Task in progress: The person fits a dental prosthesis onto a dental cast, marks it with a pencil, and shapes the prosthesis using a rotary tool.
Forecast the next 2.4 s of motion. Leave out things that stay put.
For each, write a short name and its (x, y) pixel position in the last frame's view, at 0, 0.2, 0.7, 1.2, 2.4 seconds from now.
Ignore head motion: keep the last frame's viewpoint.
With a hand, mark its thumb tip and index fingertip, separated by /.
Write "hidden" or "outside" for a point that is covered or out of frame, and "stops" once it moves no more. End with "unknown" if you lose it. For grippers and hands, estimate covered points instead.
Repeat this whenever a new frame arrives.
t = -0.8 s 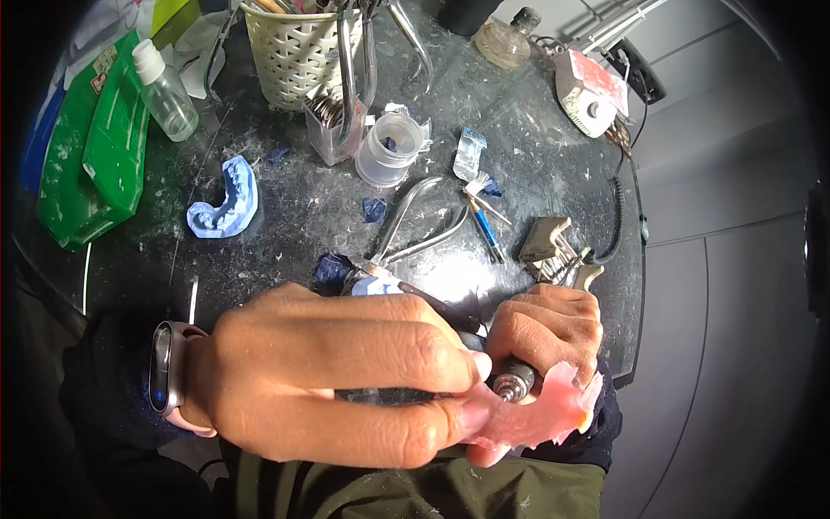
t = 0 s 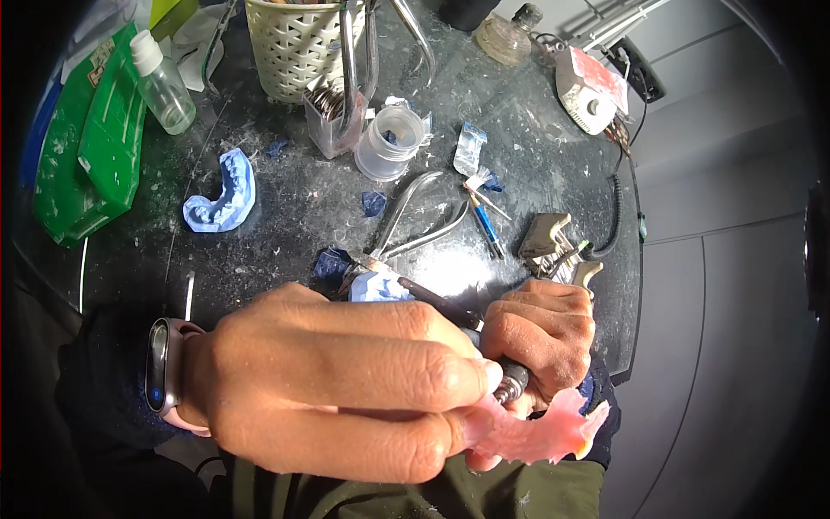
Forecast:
pink dental prosthesis: (534, 435) (528, 432) (524, 441) (457, 468) (427, 450)
dental rotary handpiece: (510, 380) (505, 380) (499, 390) (505, 384) (550, 358)
left hand: (447, 417)/(448, 420) (448, 422)/(439, 420) (440, 425)/(438, 424) (450, 425)/(431, 408) (415, 409)/(437, 409)
right hand: (458, 435)/(489, 348) (457, 438)/(487, 350) (451, 437)/(491, 350) (435, 444)/(537, 359) (457, 413)/(560, 337)

